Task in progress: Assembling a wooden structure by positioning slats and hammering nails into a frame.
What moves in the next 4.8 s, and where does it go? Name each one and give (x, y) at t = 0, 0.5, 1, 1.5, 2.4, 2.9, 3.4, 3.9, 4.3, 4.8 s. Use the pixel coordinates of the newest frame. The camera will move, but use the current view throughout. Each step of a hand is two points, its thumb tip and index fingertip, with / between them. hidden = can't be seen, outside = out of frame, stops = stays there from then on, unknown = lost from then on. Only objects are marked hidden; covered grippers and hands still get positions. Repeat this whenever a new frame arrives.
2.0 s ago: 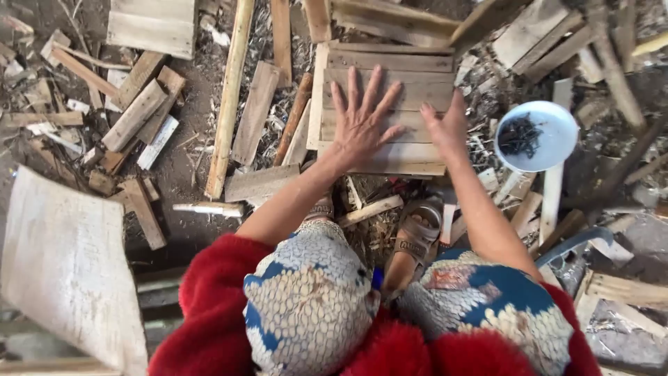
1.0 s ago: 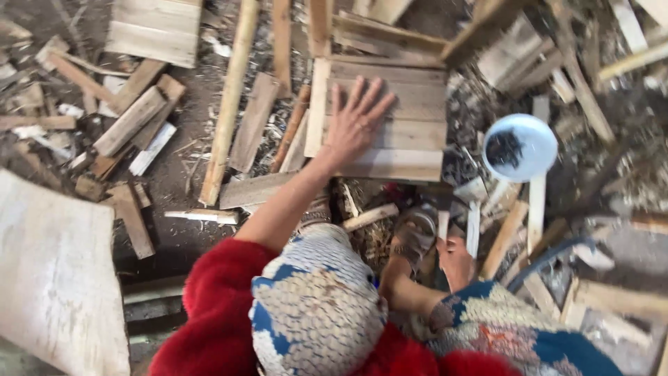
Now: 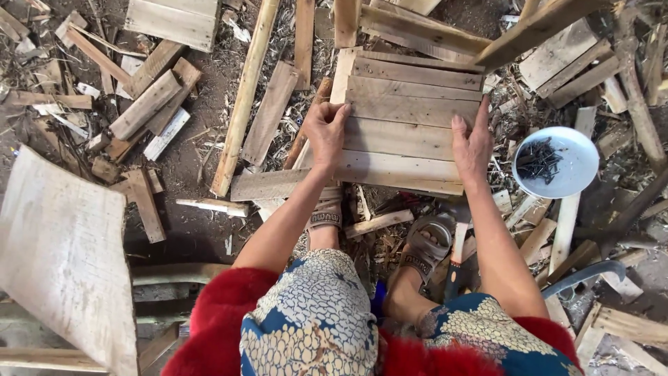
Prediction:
left hand: (350, 105)/(344, 108) (350, 105)/(340, 118) (371, 111)/(343, 114) (369, 110)/(341, 112) (369, 113)/(375, 85) (367, 110)/(363, 74) (367, 108)/(358, 73) (386, 120)/(408, 95) (436, 138)/(438, 98) (435, 141)/(447, 105)
right hand: (457, 117)/(486, 97) (459, 117)/(482, 96) (462, 118)/(484, 98) (457, 121)/(481, 99) (457, 127)/(467, 97) (457, 124)/(473, 94) (456, 127)/(483, 97) (458, 125)/(486, 98) (456, 133)/(482, 102) (449, 258)/(466, 258)

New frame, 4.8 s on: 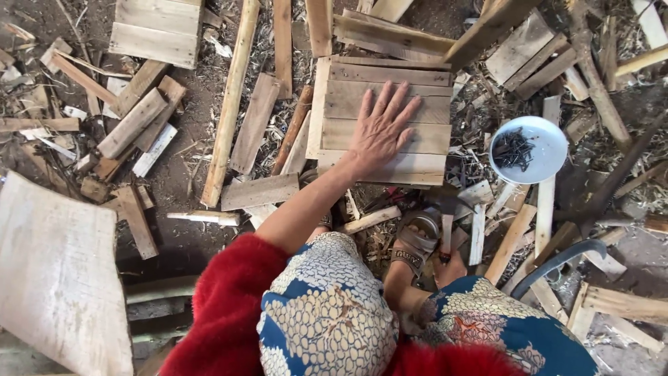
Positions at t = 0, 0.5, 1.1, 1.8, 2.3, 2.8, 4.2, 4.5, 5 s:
claw hammer: (447, 230) (471, 193) (382, 135) (374, 135) (399, 140) (448, 152) (445, 159) (444, 156) (436, 152)
left hand: (413, 132)/(420, 98) (407, 133)/(413, 98) (415, 137)/(424, 101) (415, 135)/(418, 97) (408, 132)/(393, 136) (387, 120)/(407, 88) (337, 105)/(317, 98) (368, 121)/(376, 101) (374, 118)/(373, 108)
right hand: (439, 250)/(456, 249) (460, 208)/(470, 217) (404, 153)/(399, 135) (394, 157)/(394, 136) (418, 164)/(415, 146) (448, 177)/(454, 164) (441, 180)/(445, 175) (441, 181)/(446, 171) (446, 179)/(449, 158)

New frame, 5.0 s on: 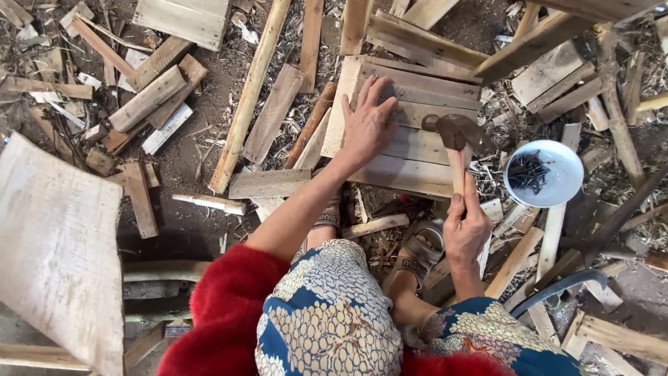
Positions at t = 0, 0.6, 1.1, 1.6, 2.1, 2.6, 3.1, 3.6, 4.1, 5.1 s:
claw hammer: (458, 169) (449, 163) (486, 236) (457, 229) stops
wide wooden slat: (415, 116) (415, 116) (417, 112) (416, 113) (418, 111) (416, 111) (419, 105) stops
left hand: (395, 125)/(395, 115) (395, 120)/(394, 113) (395, 119)/(369, 81) (374, 103)/(353, 79) (358, 101)/(354, 102) (353, 109)/(349, 117) (383, 116)/(385, 115) (391, 128)/(394, 124) (385, 132)/(393, 124) (388, 130)/(389, 114)
right hand: (463, 197)/(468, 176) (453, 191)/(462, 169) (482, 256)/(472, 259) (464, 257)/(470, 268) (472, 137)/(478, 127) (470, 136)/(476, 128) (470, 130)/(479, 126) stops

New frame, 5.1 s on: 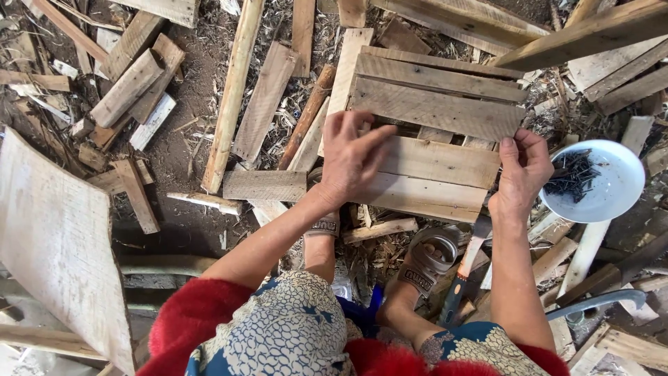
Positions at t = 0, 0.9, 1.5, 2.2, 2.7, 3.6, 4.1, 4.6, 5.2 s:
claw hammer: (470, 257) (470, 257) (470, 257) (470, 257) (470, 257) (470, 257) (470, 258) (497, 274) (467, 201)
wooden stool frame with slats: (428, 138) (430, 142) (431, 137) (432, 138) (424, 179) (423, 185) (422, 180) (422, 176) (411, 158)
wide wooden slat: (436, 110) (411, 158) stops
left hand: (391, 147)/(392, 128) (368, 142)/(363, 138) (381, 152)/(403, 133) (393, 151)/(390, 137) (381, 198)/(379, 180) (379, 199)/(370, 201) (393, 201)/(376, 184) (386, 192)/(371, 176) (386, 171)/(364, 160)
right hand: (505, 138)/(513, 135) (473, 160)/(484, 155) (478, 152)/(486, 151) (479, 157)/(488, 152) (461, 212)/(492, 205) (459, 217)/(491, 210) (461, 262)/(473, 266) (475, 283)/(488, 282) (467, 207)/(477, 196)

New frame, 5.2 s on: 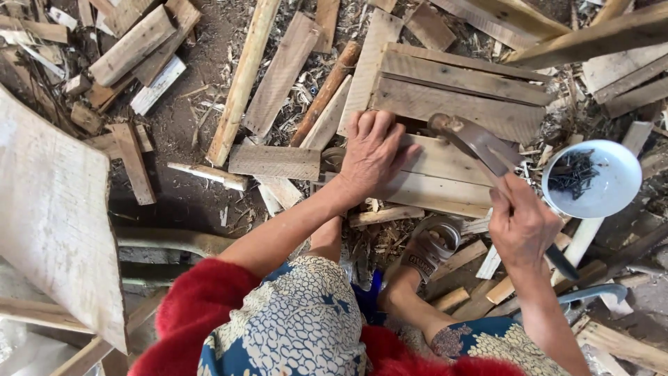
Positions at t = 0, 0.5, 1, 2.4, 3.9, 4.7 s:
claw hammer: (501, 180) (489, 186) (506, 187) (525, 200) (490, 172) (497, 166)
wooden stool frame with slats: (451, 134) (447, 131) (451, 129) (443, 118) stops
wide wooden slat: (457, 112) (457, 112) (457, 112) (467, 78) (357, 74) (357, 74)
thin wooden strip: hidden hidden hidden (467, 61) (329, 59) (329, 59)
left hand: (420, 146)/(397, 134) (416, 146)/(399, 135) (427, 159)/(396, 131) (408, 72)/(434, 51) (399, 126)/(398, 119) (401, 127)/(400, 120)
right hand: (494, 189)/(503, 179) (487, 184)/(491, 187) (501, 203)/(508, 195) (519, 213)/(531, 195) (478, 174)/(489, 171) (493, 176)/(492, 157)

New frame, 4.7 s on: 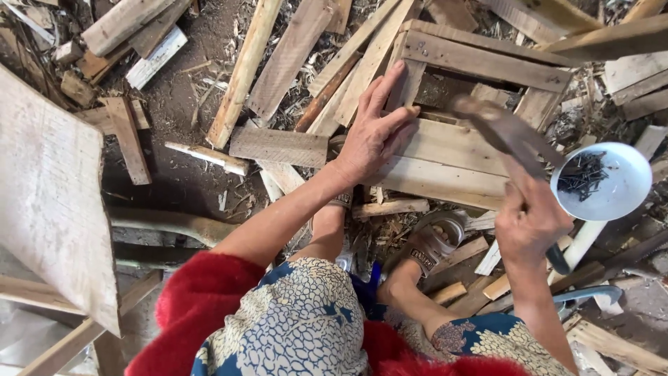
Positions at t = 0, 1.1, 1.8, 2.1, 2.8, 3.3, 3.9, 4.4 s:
claw hammer: (518, 172) (520, 171) (503, 187) (506, 187) (518, 177) (506, 180) (525, 171) (492, 255)
thin wooden strip: (353, 46) (353, 46) (353, 46) (353, 46) (353, 46) (353, 46) (353, 46) (349, 24)
left hand: (416, 123)/(417, 116) (397, 116)/(441, 104) (423, 123)/(419, 114) (423, 127)/(408, 118) (426, 125)/(413, 120) (426, 123)/(411, 120) (424, 120)/(422, 117) (324, 63)/(319, 59)
right hand: (512, 182)/(512, 161) (519, 182)/(511, 189) (506, 188)/(501, 199) (499, 188)/(506, 185) (511, 182)/(514, 163) (501, 184)/(500, 160) (522, 179)/(518, 174) (474, 261)/(472, 265)

